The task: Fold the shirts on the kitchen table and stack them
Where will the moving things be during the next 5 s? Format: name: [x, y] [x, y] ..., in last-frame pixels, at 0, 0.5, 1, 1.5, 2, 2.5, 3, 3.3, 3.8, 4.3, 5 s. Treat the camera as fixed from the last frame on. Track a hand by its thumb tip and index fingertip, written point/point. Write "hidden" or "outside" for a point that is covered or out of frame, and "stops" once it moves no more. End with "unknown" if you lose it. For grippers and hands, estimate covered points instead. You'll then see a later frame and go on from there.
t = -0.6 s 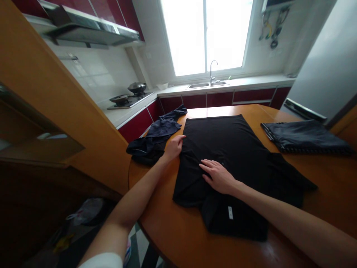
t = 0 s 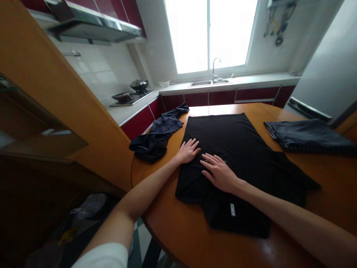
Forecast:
left hand: [200, 149]/[200, 142] [196, 142]/[195, 138] [201, 149]/[201, 142] [202, 148]/[202, 142] unknown
right hand: [203, 172]/[198, 163] [197, 185]/[191, 180] [200, 173]/[197, 174] stops

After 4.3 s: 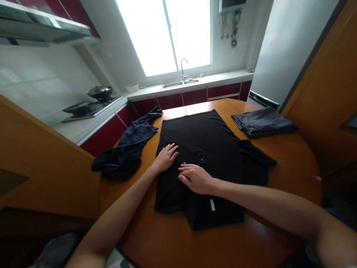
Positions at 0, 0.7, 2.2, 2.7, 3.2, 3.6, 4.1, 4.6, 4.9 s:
left hand: [178, 153]/[178, 146] [177, 153]/[178, 146] [177, 153]/[178, 146] [177, 154]/[178, 147] [174, 168]/[169, 169] [170, 174]/[163, 169] [169, 173]/[163, 168] [164, 184]/[164, 169] [169, 169]/[165, 163]
right hand: [179, 178]/[178, 180] [179, 178]/[178, 180] [179, 178]/[178, 180] [179, 178]/[178, 180] [179, 178]/[178, 180] [179, 178]/[178, 180] [183, 169]/[181, 171] stops

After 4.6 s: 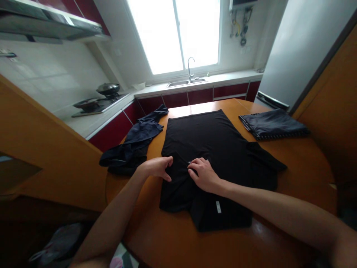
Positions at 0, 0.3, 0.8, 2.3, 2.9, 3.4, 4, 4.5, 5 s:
black polo shirt: [212, 160] [212, 160] [212, 161] [205, 157] [208, 157] [207, 156] [205, 160] stops
left hand: [169, 182]/[169, 167] [174, 167]/[170, 161] [175, 172]/[173, 163] [196, 165]/[201, 155] [196, 164]/[201, 155] [197, 163]/[200, 155] [238, 161]/[240, 156] [231, 145]/[229, 142] [235, 142]/[232, 142]
right hand: [189, 170]/[187, 170] [188, 171]/[186, 170] [174, 196]/[168, 180] [261, 154]/[265, 150] [257, 143]/[252, 140] [253, 138]/[247, 137] [238, 137]/[238, 138] [250, 134]/[242, 133] [242, 133]/[239, 138]

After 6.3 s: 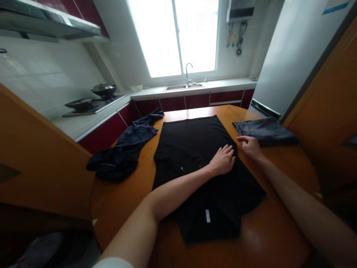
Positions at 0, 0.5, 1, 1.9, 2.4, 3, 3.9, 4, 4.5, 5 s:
left hand: [236, 158]/[235, 150] [236, 159]/[233, 149] [238, 161]/[234, 149] [232, 154]/[233, 146] [255, 192]/[263, 178] [211, 153]/[217, 149] [199, 172]/[204, 168] [211, 177]/[218, 171] [220, 171]/[223, 173] [261, 190]/[265, 190]
right hand: [242, 140]/[236, 139] [242, 143]/[237, 142] [235, 142]/[235, 141] [239, 139]/[234, 136] [240, 138]/[234, 136] [238, 141]/[234, 140] [237, 148]/[233, 148] stops

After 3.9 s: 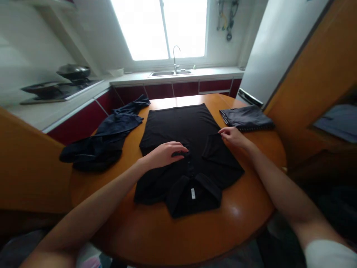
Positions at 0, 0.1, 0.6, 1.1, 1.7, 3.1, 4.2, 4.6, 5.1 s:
left hand: [185, 157]/[190, 153] [196, 161]/[203, 155] [206, 155]/[208, 158] [240, 170]/[243, 169] [242, 173]/[241, 173] [237, 188]/[252, 172] [215, 141]/[213, 134] [169, 136]/[169, 129] [169, 151]/[168, 143]
right hand: [221, 135]/[218, 135] [222, 135]/[219, 134] [221, 135]/[217, 134] [220, 135]/[217, 134] [220, 135]/[217, 134] [225, 122]/[219, 125] [218, 132]/[218, 125] [210, 135]/[209, 126] [209, 136]/[208, 134]

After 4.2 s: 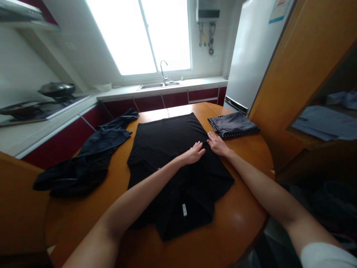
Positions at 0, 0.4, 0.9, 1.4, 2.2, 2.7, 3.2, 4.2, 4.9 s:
left hand: [204, 150]/[202, 143] [157, 149]/[157, 142] [158, 165]/[157, 156] [158, 165]/[157, 155] [156, 164]/[151, 156] [152, 162]/[147, 155] [157, 163]/[153, 153] [162, 166]/[165, 158] [159, 165]/[163, 161]
right hand: [207, 140]/[207, 133] [199, 144]/[198, 136] [199, 145]/[198, 143] [198, 142]/[199, 140] [199, 142]/[203, 136] [200, 141]/[204, 134] [197, 143]/[200, 136] [187, 161]/[183, 153] [196, 168]/[198, 169]

